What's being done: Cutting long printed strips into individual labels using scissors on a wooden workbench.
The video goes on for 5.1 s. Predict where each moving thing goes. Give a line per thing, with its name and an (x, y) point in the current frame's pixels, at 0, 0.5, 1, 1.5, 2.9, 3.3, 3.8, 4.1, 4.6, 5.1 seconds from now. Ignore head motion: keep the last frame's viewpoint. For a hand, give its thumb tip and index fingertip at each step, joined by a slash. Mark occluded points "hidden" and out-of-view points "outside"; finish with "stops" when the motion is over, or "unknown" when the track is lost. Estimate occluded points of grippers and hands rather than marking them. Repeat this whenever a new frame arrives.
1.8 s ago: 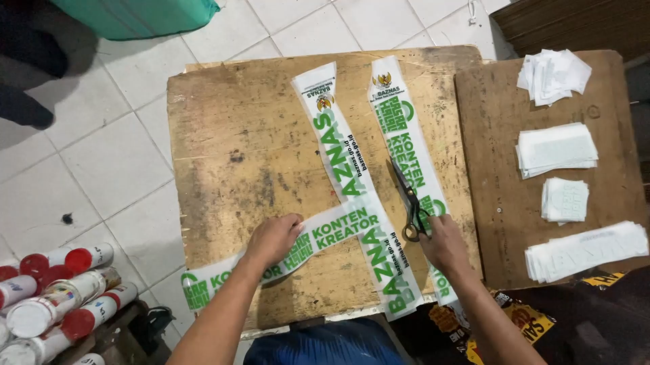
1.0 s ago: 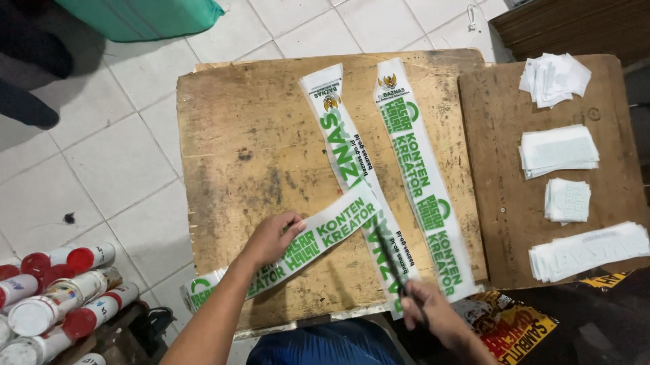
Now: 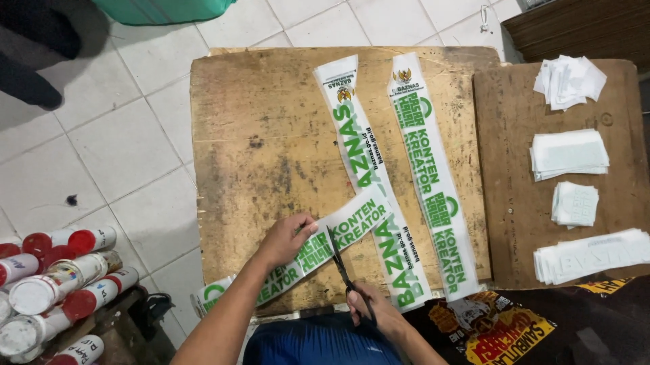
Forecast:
black scissors: (345, 277) (332, 284) (317, 301) (305, 299) (343, 244) (314, 232) (313, 233) (316, 234) (306, 214) (310, 209)
printed strip with BAZNAS emblem: (300, 255) (296, 264) (279, 284) (272, 293) (246, 220) (257, 224) (259, 226) (259, 226) (259, 220) (248, 242)
left hand: (316, 224)/(310, 237) (300, 235)/(298, 248) (280, 256)/(275, 269) (276, 263)/(272, 277) (256, 190)/(248, 205) (263, 194)/(258, 206) (265, 197)/(257, 208) (264, 195)/(256, 208) (272, 189)/(264, 201) (272, 198)/(265, 211)
right hand: (346, 291)/(350, 305) (333, 301)/(348, 315) (317, 318)/(341, 332) (303, 316)/(325, 328) (353, 264)/(357, 272) (318, 250)/(326, 259) (318, 252)/(332, 256) (318, 253)/(341, 255) (305, 232)/(326, 238) (304, 229)/(313, 233)

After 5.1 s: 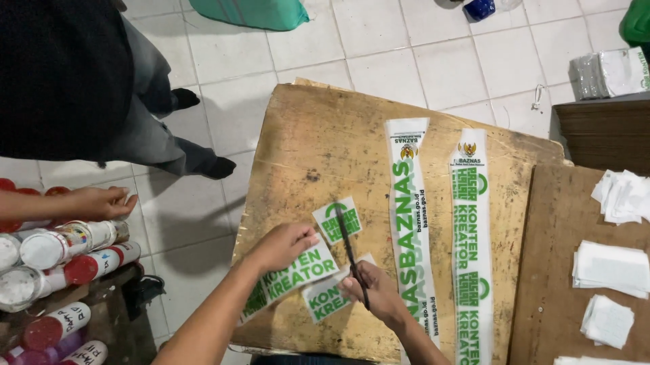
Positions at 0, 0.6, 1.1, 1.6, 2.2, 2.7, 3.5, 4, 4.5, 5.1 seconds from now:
black scissors: (351, 260) (400, 246) (399, 256) (405, 254) (412, 306) outside (336, 364) (335, 356) (330, 346) (330, 315)
printed strip with BAZNAS emblem: (284, 277) (313, 299) (310, 309) (313, 310) (322, 311) (316, 319) (311, 322) (311, 322) (307, 318) outside
left hand: (317, 239)/(307, 250) (292, 289)/(288, 292) (292, 297)/(287, 303) (301, 300)/(297, 302) (310, 295)/(303, 307) (301, 305)/(293, 318) (299, 307)/(293, 319) (301, 310)/(294, 322) (299, 304)/(292, 316) (314, 333)/(310, 342)
right hand: (342, 280)/(348, 285) (375, 280)/(388, 273) (374, 291)/(388, 284) (379, 287)/(392, 281) (401, 329)/(411, 335) outside outside outside outside (319, 344)/(323, 348)

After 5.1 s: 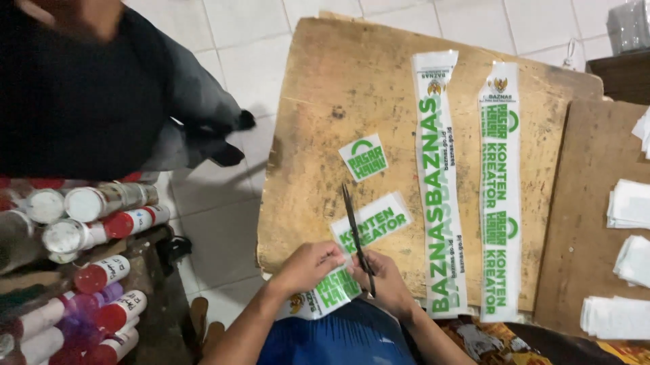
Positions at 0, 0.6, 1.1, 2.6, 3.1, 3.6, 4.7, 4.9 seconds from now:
black scissors: (357, 241) (368, 229) (378, 215) hidden hidden (402, 221) (385, 265) (384, 261)
printed strip with BAZNAS emblem: (323, 294) (330, 263) (333, 253) (329, 254) (336, 250) (342, 253) (368, 219) (369, 215)
left hand: (343, 256)/(339, 266) (317, 264)/(308, 263) (300, 243)/(299, 247) (288, 240)/(287, 243) (297, 237)/(296, 241) (300, 241)/(299, 238) (347, 211)/(343, 217) (351, 207)/(345, 214)
right hand: (347, 266)/(352, 271) (359, 250)/(369, 259) (366, 240)/(379, 248) (365, 280)/(370, 250) (373, 235)/(381, 230) (382, 248)/(391, 248) (389, 301)/(383, 302) (389, 294)/(383, 297)

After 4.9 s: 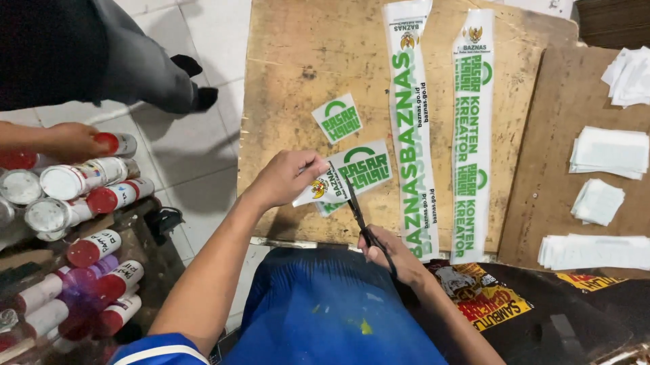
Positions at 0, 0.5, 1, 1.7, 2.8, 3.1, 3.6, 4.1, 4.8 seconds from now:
black scissors: (361, 218) (358, 216) (358, 217) (360, 219) (358, 184) (349, 156) (333, 150) (285, 129) (285, 129)
printed strip with BAZNAS emblem: (342, 176) (342, 180) (340, 182) (340, 182) (329, 157) (328, 126) (297, 136) (292, 151) (531, 144)
left hand: (325, 169)/(320, 176) (324, 172)/(319, 179) (324, 174)/(319, 181) (322, 176)/(319, 183) (332, 150)/(326, 160) (324, 127)/(321, 135) (292, 127)/(294, 134) (280, 138)/(286, 153) (389, 134)/(380, 133)
right hand: (364, 248)/(361, 251) (363, 246)/(364, 249) (360, 248)/(365, 253) (364, 248)/(371, 253) (356, 207)/(364, 215) (347, 172)/(360, 185) (330, 178)/(340, 179) (311, 171)/(309, 157) (533, 152)/(532, 152)

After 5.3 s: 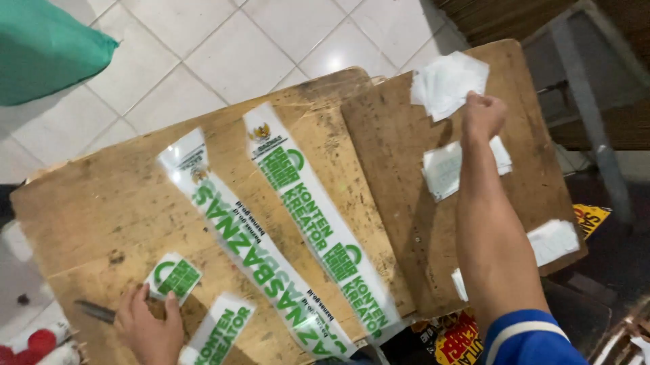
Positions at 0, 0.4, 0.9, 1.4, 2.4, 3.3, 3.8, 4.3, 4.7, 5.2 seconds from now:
printed strip with BAZNAS emblem: (459, 81) (445, 90) (445, 90) (445, 90) hidden hidden hidden hidden hidden hidden
Konten Kreator label: (217, 333) (217, 333) (217, 333) (217, 333) (217, 333) (209, 350) (213, 349) outside (319, 347) (435, 215)
Pasar Halal label: (174, 278) (179, 278) (175, 281) (160, 314) (495, 218) (480, 219) stops
left hand: (168, 291)/(147, 288) (183, 303)/(144, 279) (180, 304)/(157, 287) (160, 334)/(158, 302) (267, 323)/(271, 311) outside outside outside/(214, 356) (309, 335)/(306, 336) (340, 285)/(330, 261)
right hand: (472, 93)/(472, 100) (376, 218)/(380, 208) (241, 314)/(239, 298) (168, 332)/(134, 295) (498, 228)/(506, 227) (234, 345)/(194, 325) (224, 356)/(211, 336) outside (327, 360)/(327, 337) (447, 224)/(447, 219)

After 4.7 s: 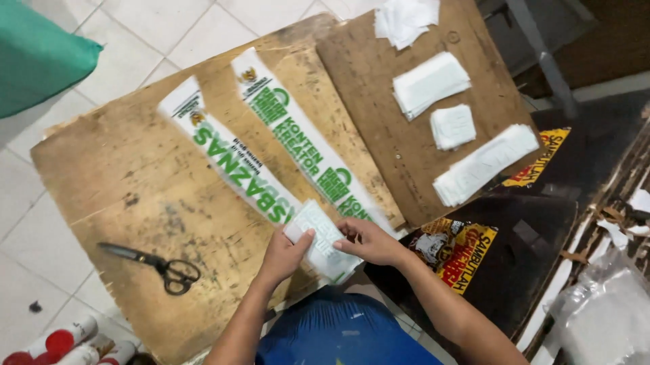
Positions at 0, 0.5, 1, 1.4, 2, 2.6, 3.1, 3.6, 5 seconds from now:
Konten Kreator label: (324, 241) (410, 122) (433, 80) stops
printed strip with BAZNAS emblem: (313, 154) (313, 154) (313, 154) (313, 154) (308, 153) (311, 149) (306, 145) (303, 142) (259, 171)
left hand: (314, 233)/(312, 238) (334, 181)/(324, 169) (289, 226)/(285, 220) (288, 221)/(283, 215) (288, 214)/(280, 197) (260, 91)/(236, 71) (256, 82)/(237, 67) (258, 88)/(247, 67) (180, 137)/(105, 116)
right hand: (332, 244)/(330, 232) (422, 129)/(421, 125) (436, 88)/(445, 89) (441, 90)/(449, 98) (308, 187)/(317, 164) (314, 187)/(317, 161) (314, 193)/(316, 165) (313, 192)/(315, 163) (350, 210)/(347, 204)

